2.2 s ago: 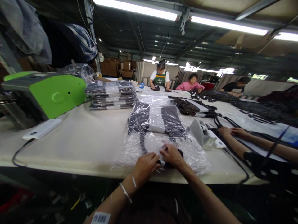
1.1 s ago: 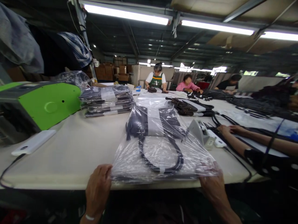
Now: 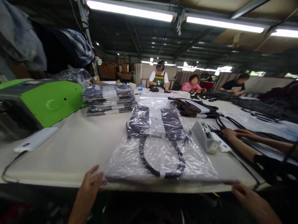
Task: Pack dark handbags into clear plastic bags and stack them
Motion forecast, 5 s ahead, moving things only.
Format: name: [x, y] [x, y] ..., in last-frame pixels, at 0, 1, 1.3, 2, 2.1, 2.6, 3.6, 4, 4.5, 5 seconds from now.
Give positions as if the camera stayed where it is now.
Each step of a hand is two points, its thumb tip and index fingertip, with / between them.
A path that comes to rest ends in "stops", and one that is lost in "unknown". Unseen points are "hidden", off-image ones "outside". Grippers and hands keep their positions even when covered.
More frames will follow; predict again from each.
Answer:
left hand: [104, 174]/[99, 167] [149, 124]/[148, 122] [138, 129]/[138, 130] [139, 128]/[138, 129] [146, 129]/[145, 129] [149, 131]/[147, 131] stops
right hand: [226, 180]/[228, 185] [147, 137]/[148, 126] [153, 135]/[153, 131] [155, 131]/[154, 132] [154, 131]/[154, 132] [216, 135]/[217, 136] [213, 145]/[214, 149] [154, 132]/[156, 135] [156, 132]/[163, 130] [154, 130]/[163, 121]

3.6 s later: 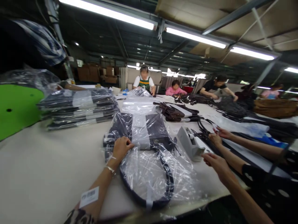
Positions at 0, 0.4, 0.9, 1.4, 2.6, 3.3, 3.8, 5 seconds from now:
dark handbag in clear plastic bag: [141, 147] [140, 145] [140, 145] [140, 144] [136, 145] [135, 150] [134, 155] [131, 145]
left hand: [133, 144]/[130, 145] [133, 145]/[130, 145] [132, 145]/[130, 146] [132, 146]/[130, 146] [110, 133]/[107, 124] [134, 200]/[146, 176] [125, 189]/[133, 184] [127, 146]/[128, 142]
right hand: [199, 153]/[200, 158] [136, 146]/[139, 148] [140, 145]/[148, 141] [138, 142]/[148, 130] [162, 141]/[164, 145] outside outside [128, 145]/[128, 147]

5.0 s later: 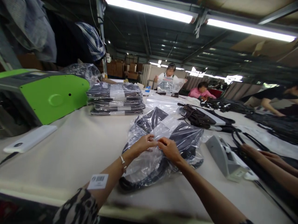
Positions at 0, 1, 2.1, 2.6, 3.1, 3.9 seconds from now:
left hand: [159, 143]/[157, 139] [154, 137]/[154, 137] [155, 134]/[153, 140] [156, 140]/[153, 142] [153, 142]/[151, 143] [154, 140]/[154, 141]
right hand: [158, 142]/[157, 144] [158, 142]/[158, 145] [174, 156]/[173, 152] [173, 155]/[172, 151] stops

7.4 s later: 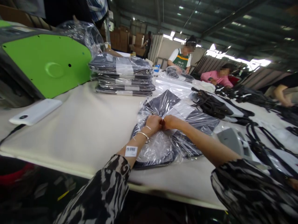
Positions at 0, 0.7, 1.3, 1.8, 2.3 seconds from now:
right hand: [164, 130]/[165, 128] [171, 127]/[170, 126] [169, 124]/[168, 122] [171, 125]/[169, 125] [166, 129]/[166, 126]

